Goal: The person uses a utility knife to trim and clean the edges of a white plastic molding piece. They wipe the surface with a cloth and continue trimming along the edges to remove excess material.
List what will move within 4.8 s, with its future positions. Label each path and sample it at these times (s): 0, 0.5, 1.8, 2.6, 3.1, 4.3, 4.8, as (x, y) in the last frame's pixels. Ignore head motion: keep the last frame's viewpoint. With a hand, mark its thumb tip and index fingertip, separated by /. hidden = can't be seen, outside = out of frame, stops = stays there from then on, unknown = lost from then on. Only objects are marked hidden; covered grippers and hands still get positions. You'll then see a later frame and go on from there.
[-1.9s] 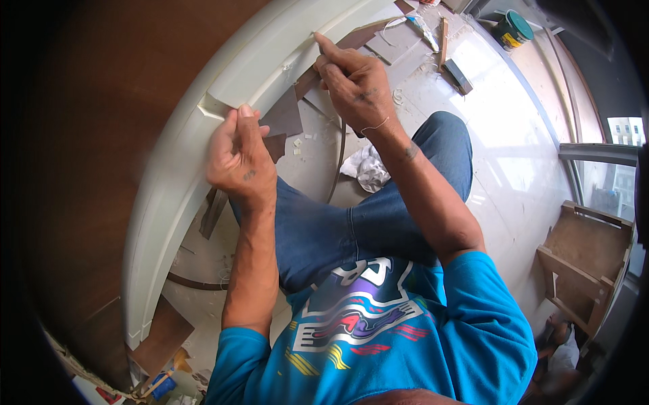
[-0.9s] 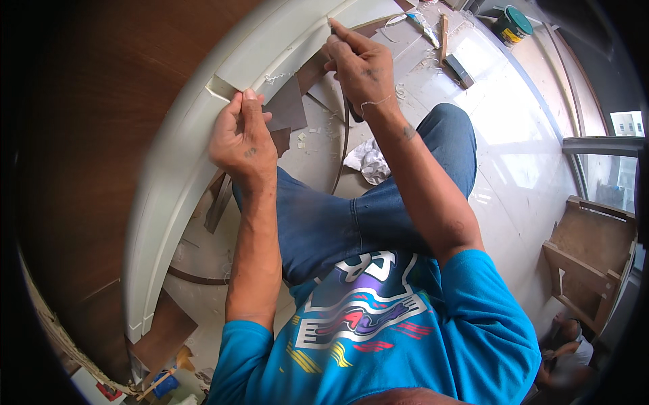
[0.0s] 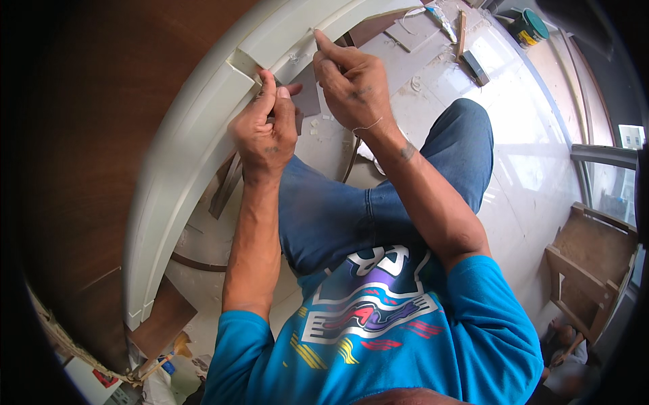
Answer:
black utility knife: (339, 73) (317, 88) (369, 68) (342, 78) (317, 89) (336, 82) (315, 90)
left hand: (285, 91)/(276, 66) (280, 92)/(274, 66) (279, 78)/(265, 67) (277, 86)/(268, 67) (278, 87)/(268, 66) (288, 101)/(276, 71) (280, 98)/(282, 68)
right hand: (320, 61)/(314, 42) (301, 84)/(295, 66) (360, 30)/(357, 15) (324, 52)/(316, 38) (299, 81)/(294, 62) (319, 51)/(324, 44) (296, 80)/(295, 71)

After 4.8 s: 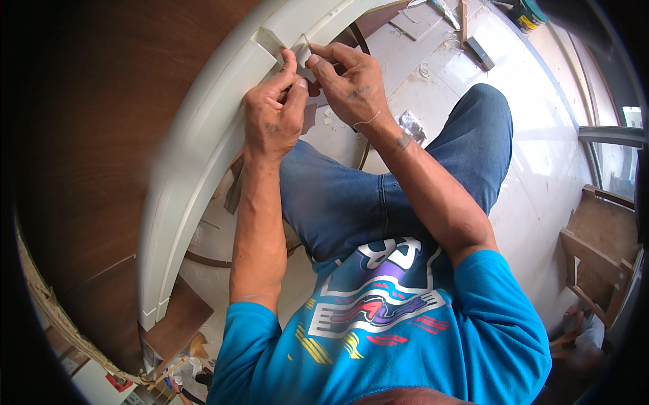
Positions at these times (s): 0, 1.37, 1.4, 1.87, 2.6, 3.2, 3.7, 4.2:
black utility knife: (332, 71) (328, 80) (327, 81) (342, 81) (325, 76) (389, 45) (391, 31) (365, 47)
left hand: (300, 78)/(299, 51) (299, 88)/(292, 55) (298, 88)/(291, 55) (295, 89)/(287, 54) (295, 84)/(293, 50) (301, 89)/(289, 59) (308, 86)/(297, 56) (309, 84)/(294, 54)
right hand: (314, 61)/(311, 55) (311, 69)/(310, 62) (309, 73)/(308, 66) (321, 66)/(320, 61) (304, 68)/(305, 63) (374, 15)/(373, 7) (371, 6)/outside (339, 41)/(330, 29)

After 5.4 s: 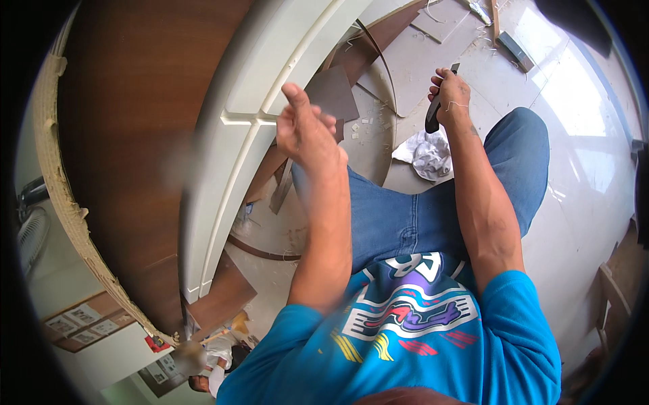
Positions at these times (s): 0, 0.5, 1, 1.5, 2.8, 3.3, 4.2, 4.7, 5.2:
black utility knife: (438, 101) (447, 103) (440, 106) (465, 113) (472, 104) stops
white cloth rag: (426, 155) (426, 155) (426, 155) (426, 155) (430, 150) outside outside outside (355, 54)
left hand: (287, 84)/(306, 106) (287, 60)/(316, 78) (284, 57)/(315, 76) (287, 64)/(293, 70) (236, 126)/(224, 99) (270, 60)/(229, 40) (261, 63)/(229, 50) unknown
right hand: (441, 70)/(437, 72) (440, 75)/(438, 80) (432, 80)/(428, 83) (455, 106)/(459, 111) (426, 144)/(426, 145) outside unknown

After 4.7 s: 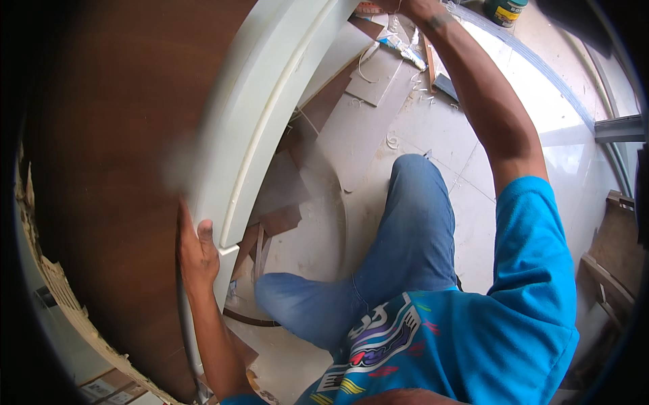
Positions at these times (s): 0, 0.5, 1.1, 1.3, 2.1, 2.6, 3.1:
white cloth rag: (320, 72) (259, 223) (289, 160) (246, 232) (246, 240) (260, 240) (265, 246)
right hand: outside (256, 237)/(244, 229) (260, 127)/(257, 120) (238, 229)/(226, 228) (234, 263)/(224, 259) (243, 260)/(240, 249) (231, 260)/(237, 249)

